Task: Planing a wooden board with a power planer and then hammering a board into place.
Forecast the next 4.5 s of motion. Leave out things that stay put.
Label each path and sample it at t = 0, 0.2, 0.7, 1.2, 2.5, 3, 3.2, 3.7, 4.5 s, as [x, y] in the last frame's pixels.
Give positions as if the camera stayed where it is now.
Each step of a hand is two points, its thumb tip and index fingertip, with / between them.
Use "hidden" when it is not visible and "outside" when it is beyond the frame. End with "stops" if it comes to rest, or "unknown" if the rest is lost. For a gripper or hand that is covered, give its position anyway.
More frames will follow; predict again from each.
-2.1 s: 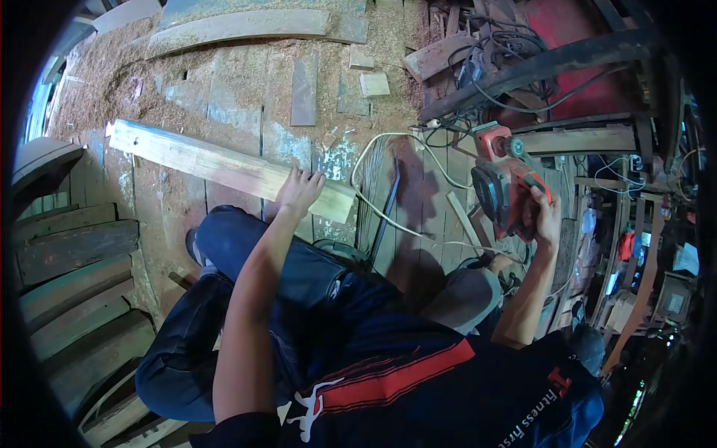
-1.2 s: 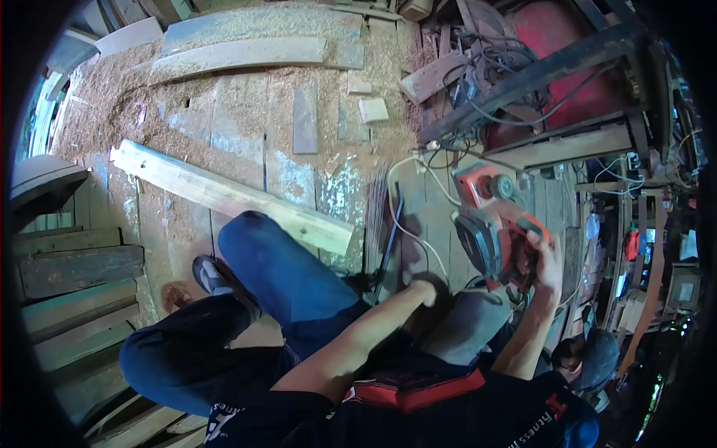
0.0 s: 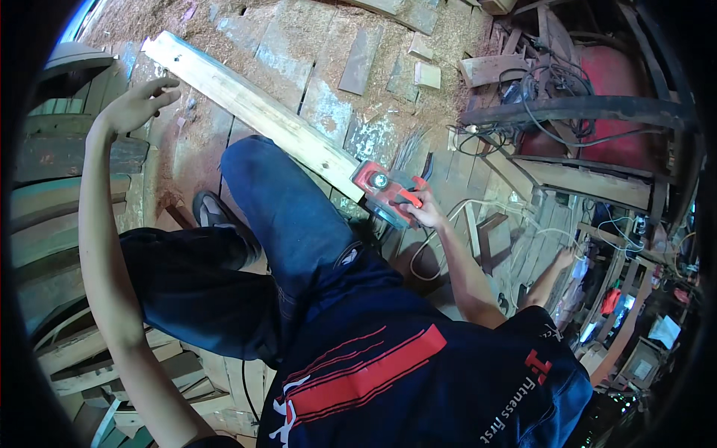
red and grey electric planer: [389, 194] [387, 193] [388, 195] [386, 195] [399, 205] [399, 204] [399, 204] [396, 202] [383, 187]
left hand: [178, 93]/[175, 83] [167, 106]/[165, 96] [135, 123]/[135, 117] [113, 152]/[117, 138] [222, 136]/[219, 114] [238, 132]/[234, 109] stops
right hand: [402, 206]/[399, 203] [399, 209]/[400, 208] [400, 209]/[403, 211] [400, 211]/[403, 214] [412, 220]/[417, 223] [411, 220]/[414, 224] [412, 221]/[413, 224] [410, 219]/[412, 223] [396, 202]/[393, 202]

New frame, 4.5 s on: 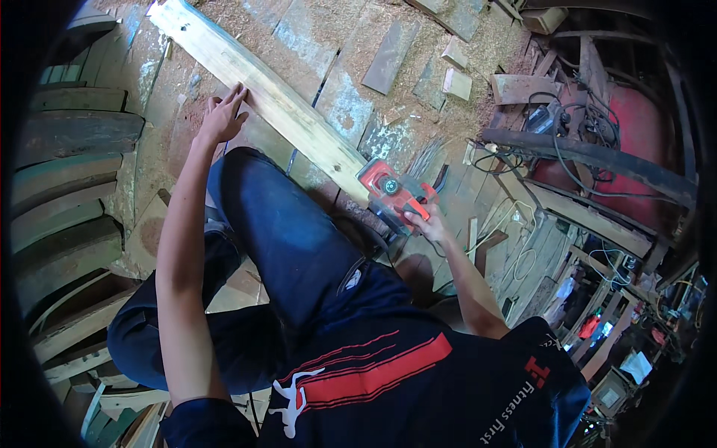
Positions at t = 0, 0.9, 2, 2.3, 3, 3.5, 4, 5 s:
red and grey electric planer: [394, 196] [382, 183] [362, 166] [358, 162] [353, 154] [348, 148] [338, 138] [320, 123]
left hand: [245, 115]/[246, 88] [212, 103]/[207, 86] [214, 105]/[212, 104] [218, 106]/[217, 105] [221, 107]/[222, 108] [222, 108]/[222, 109] [228, 118]/[226, 117] [229, 125]/[229, 124]
right hand: [407, 215]/[402, 212] [395, 201]/[393, 200] [373, 176]/[381, 184] [371, 172]/[378, 180] [365, 163]/[374, 172] [360, 155]/[371, 167] [350, 146]/[360, 157] [328, 128]/[340, 141]

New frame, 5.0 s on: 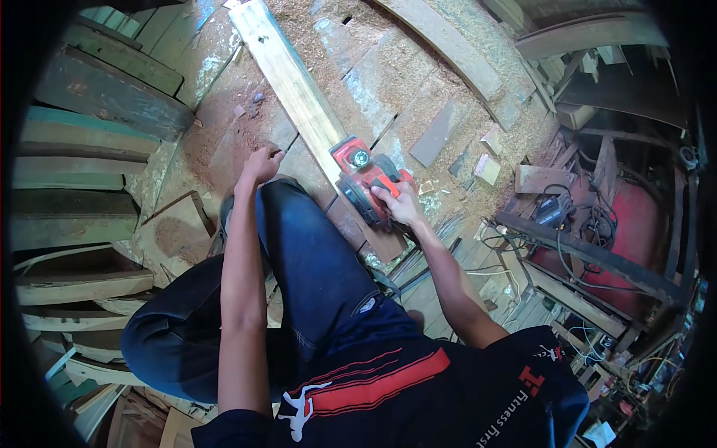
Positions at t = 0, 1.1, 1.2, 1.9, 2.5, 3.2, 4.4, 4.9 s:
red and grey electric planer: [369, 181] [356, 160] [354, 159] [347, 148] [343, 141] [337, 131] [327, 108] [323, 100]
left hand: [282, 154]/[280, 151] [272, 159]/[269, 158] [273, 163]/[271, 163] [341, 217]/[328, 216] [362, 250]/[365, 245] [382, 238]/[375, 230] [380, 232]/[378, 213] [374, 233]/[371, 217]
right hand: [375, 188]/[382, 202] [362, 165]/[366, 179] [360, 164]/[365, 178] [352, 147]/[356, 163] [347, 136]/[351, 153] [340, 122]/[347, 140] [330, 95]/[336, 113] [324, 87]/[332, 103]

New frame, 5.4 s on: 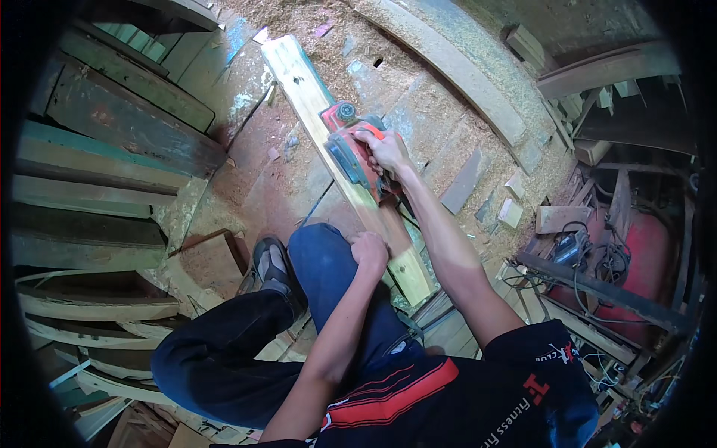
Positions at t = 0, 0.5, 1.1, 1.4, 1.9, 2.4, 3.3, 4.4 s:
red and grey electric planer: [356, 147] [343, 131] [337, 120] [336, 116] [332, 108] [333, 98] [321, 80] [302, 61]
left hand: [375, 241]/[367, 239] [374, 238]/[365, 239] [385, 239]/[380, 232] [397, 233]/[395, 224] [397, 240]/[401, 219] [402, 239]/[404, 218] [406, 237]/[401, 222] [407, 239]/[400, 223]
right hand: [357, 132]/[362, 148] [341, 115]/[346, 131] [337, 99]/[334, 105] [334, 95]/[337, 110] [329, 91]/[333, 100] [327, 80]/[329, 91] [309, 61]/[316, 75] [295, 37]/[300, 49]

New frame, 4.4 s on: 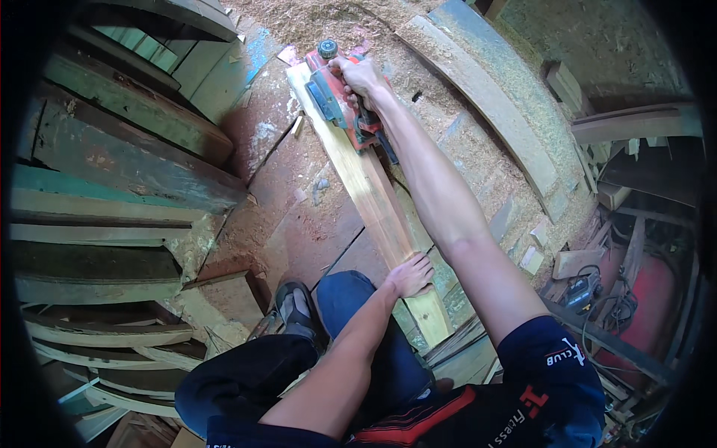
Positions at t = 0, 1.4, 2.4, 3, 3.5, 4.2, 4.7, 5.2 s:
red and grey electric planer: [341, 93] [356, 40] [487, 244] [457, 253] stops
left hand: [434, 286]/[428, 270] [433, 289]/[429, 271] [396, 251]/[392, 243] [384, 236]/[375, 208] [363, 165]/[350, 138] [286, 181]/[274, 158] [281, 215]/[268, 201] [279, 236]/[268, 224]
right hand: [334, 64]/[339, 79] [306, 21]/[307, 33] [500, 227]/[493, 240] [465, 245]/[463, 256] [468, 247]/[465, 258] [460, 246]/[456, 255] [457, 250]/[455, 259] [417, 258]/[438, 234]

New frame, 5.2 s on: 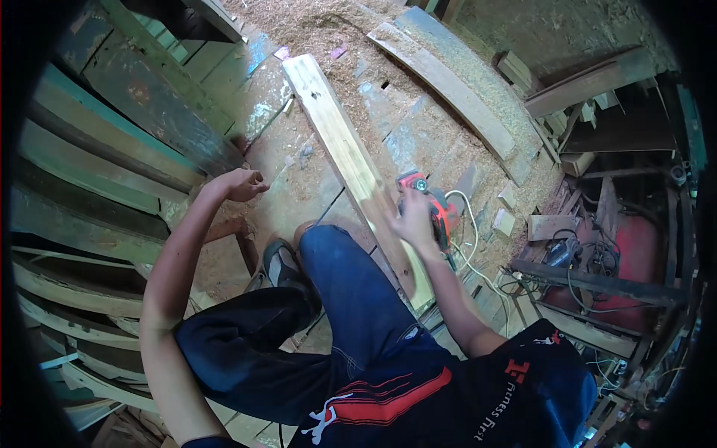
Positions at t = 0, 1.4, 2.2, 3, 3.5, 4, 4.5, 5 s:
red and grey electric planer: [427, 209] [427, 209] [427, 209] [427, 209] [424, 210] [423, 214] [445, 252] [429, 308]
left hand: [269, 186]/[259, 183] [273, 193]/[263, 188] [284, 199]/[273, 191] [297, 196]/[285, 186] [288, 198]/[277, 188] [285, 202]/[274, 193] [282, 203]/[273, 194] [306, 206]/[302, 191]
right hand: [390, 209]/[406, 186] [342, 218]/[367, 185] [346, 230]/[364, 199] [391, 276]/[393, 259] [424, 222]/[439, 209] [421, 210]/[421, 213] [450, 261]/[449, 257] [439, 315]/[436, 319]

